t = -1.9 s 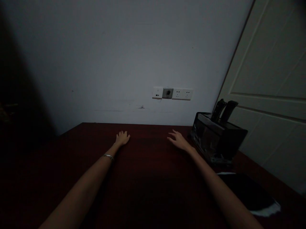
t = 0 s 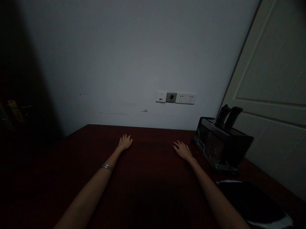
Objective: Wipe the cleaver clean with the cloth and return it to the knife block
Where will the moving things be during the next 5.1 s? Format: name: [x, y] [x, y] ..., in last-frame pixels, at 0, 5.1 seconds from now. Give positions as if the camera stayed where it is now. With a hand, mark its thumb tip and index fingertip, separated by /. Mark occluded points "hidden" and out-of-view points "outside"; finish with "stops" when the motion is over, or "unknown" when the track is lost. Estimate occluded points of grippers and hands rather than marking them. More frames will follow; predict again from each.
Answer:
right hand: [174, 146]/[174, 142] [135, 129]/[133, 127]

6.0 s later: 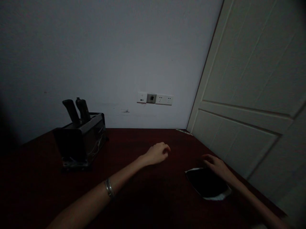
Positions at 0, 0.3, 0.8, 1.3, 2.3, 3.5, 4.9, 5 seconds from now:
black cloth with white edge: [208, 183] [210, 182] [197, 179] [116, 179] [38, 204] [39, 200] stops
left hand: [166, 154]/[170, 152] [189, 182]/[192, 180] [176, 176]/[179, 177] [99, 174]/[109, 175] [74, 198]/[86, 192] [129, 144]/[128, 139] unknown
right hand: [203, 160]/[201, 158] [213, 168]/[212, 166] [203, 169]/[199, 162] [134, 166]/[136, 155] [98, 175]/[103, 167] [159, 143]/[160, 139] stops

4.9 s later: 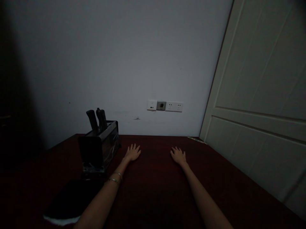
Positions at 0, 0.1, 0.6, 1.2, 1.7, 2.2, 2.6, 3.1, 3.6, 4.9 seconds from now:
steel cleaver with black handle: [93, 121] [93, 121] [93, 121] [93, 121] [93, 121] [92, 123] [92, 123] [92, 123] [92, 122] [88, 112]

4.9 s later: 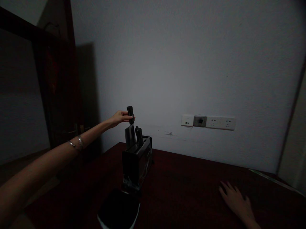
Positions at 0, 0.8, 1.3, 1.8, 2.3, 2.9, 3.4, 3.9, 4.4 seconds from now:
steel cleaver with black handle: [131, 129] [126, 119] [128, 114] [185, 154] [213, 174] [226, 191] [216, 191] [206, 184] [212, 182]
left hand: [133, 118]/[135, 116] [127, 102]/[129, 101] [132, 89]/[136, 90] [186, 132]/[186, 126] [214, 168]/[215, 160] [218, 186]/[227, 184] [214, 218]/[228, 218] outside/[230, 226] outside
right hand: [220, 189]/[222, 183] [220, 190]/[221, 184] [224, 168]/[221, 170] [223, 150]/[211, 157] [218, 168]/[205, 180] [223, 177]/[212, 184] unknown

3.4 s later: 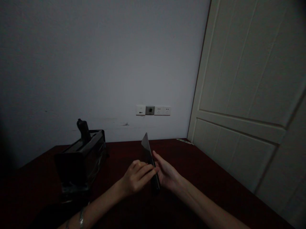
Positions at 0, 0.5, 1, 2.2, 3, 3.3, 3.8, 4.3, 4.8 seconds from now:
black cloth with white edge: [55, 217] [55, 217] [55, 217] outside [149, 155] [148, 158] [146, 152] [143, 152] [143, 156]
steel cleaver with black handle: [150, 158] [146, 156] [151, 153] [153, 161] [149, 167] [151, 169] [147, 169] [145, 173] [147, 173]
left hand: [150, 177]/[157, 172] [152, 184]/[159, 177] [136, 198]/[150, 189] outside/[62, 222] [146, 159]/[147, 158] [152, 161]/[153, 154] [152, 157]/[152, 143] [151, 159]/[152, 144] [151, 160]/[151, 144]

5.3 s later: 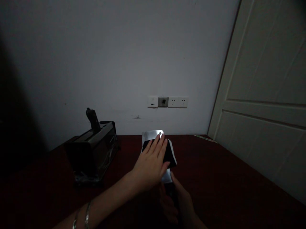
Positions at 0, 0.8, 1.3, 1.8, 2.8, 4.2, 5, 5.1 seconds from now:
black cloth with white edge: [160, 155] [154, 141] [151, 139] [152, 141] [148, 141] [159, 151] [163, 158] [164, 163]
steel cleaver with black handle: [164, 173] [155, 171] [155, 172] [159, 170] [160, 168] [163, 170] [164, 164] [165, 161]
left hand: [167, 160]/[167, 140] [161, 146]/[159, 129] [159, 144]/[157, 128] [159, 147]/[158, 130] [156, 148]/[154, 131] [156, 160]/[170, 145] [169, 164]/[164, 140] [168, 168]/[164, 144]
right hand: [169, 170]/[162, 191] [165, 174]/[160, 196] [165, 174]/[160, 198] [169, 173]/[164, 196] [171, 173]/[167, 193] [173, 170]/[170, 186] [175, 169]/[170, 188] [175, 168]/[173, 191]

